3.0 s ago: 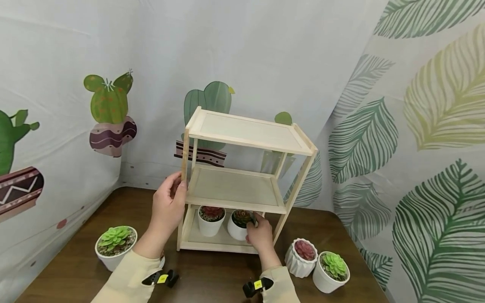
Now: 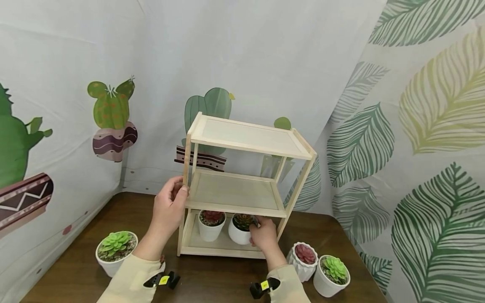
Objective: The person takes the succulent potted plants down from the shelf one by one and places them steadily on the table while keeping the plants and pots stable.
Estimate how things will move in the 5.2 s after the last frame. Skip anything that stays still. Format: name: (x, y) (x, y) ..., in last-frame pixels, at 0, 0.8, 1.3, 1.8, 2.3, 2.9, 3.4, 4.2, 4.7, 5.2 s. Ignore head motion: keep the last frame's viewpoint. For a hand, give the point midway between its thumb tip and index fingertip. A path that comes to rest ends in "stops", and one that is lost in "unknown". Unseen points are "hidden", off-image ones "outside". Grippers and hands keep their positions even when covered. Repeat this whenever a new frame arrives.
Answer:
orange-green succulent in round white pot: (242, 229) (245, 233) (260, 244) (281, 260) (297, 281) (310, 290) (311, 291) (311, 290) (309, 290) (305, 291)
right hand: (247, 216) (253, 222) (269, 234) (289, 253) (306, 276) (320, 288) (321, 290) (320, 291) (320, 292) (326, 290)

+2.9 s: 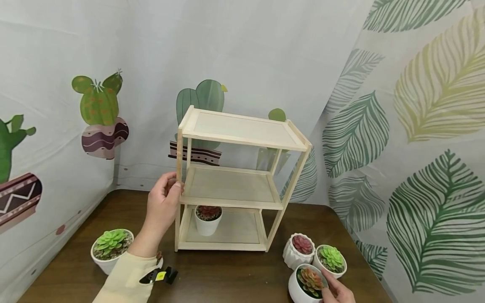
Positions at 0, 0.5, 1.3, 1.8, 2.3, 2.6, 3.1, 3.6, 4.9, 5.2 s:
left hand: (176, 178) (176, 178) (176, 178) (175, 178) (176, 178) (176, 178) (175, 179) (174, 180) (199, 211) (196, 206)
right hand: (317, 278) (318, 280) (317, 281) (317, 282) (323, 280) (331, 273) (321, 249) (300, 215) (292, 173) (291, 171)

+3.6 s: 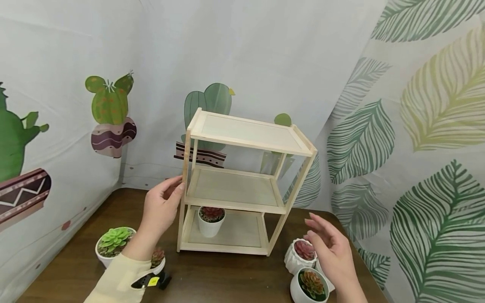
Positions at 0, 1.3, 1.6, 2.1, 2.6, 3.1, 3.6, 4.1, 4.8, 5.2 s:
left hand: (180, 180) (203, 212) (199, 207) stops
right hand: (304, 220) (297, 177) stops

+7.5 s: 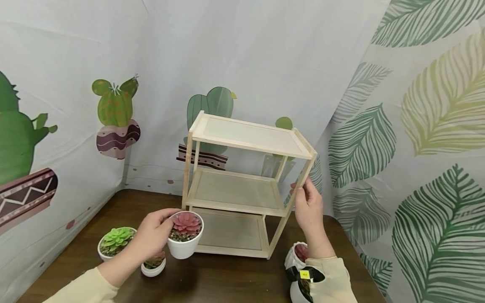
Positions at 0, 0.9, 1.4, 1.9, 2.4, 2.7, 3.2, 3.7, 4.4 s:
red succulent in smooth tapered white pot: (185, 234) (140, 249) (125, 259) (117, 269) (116, 276) (116, 276) (117, 278) stops
left hand: (175, 212) (128, 226) (110, 237) (101, 250) (98, 258) (98, 260) (96, 264) (100, 263) (100, 263)

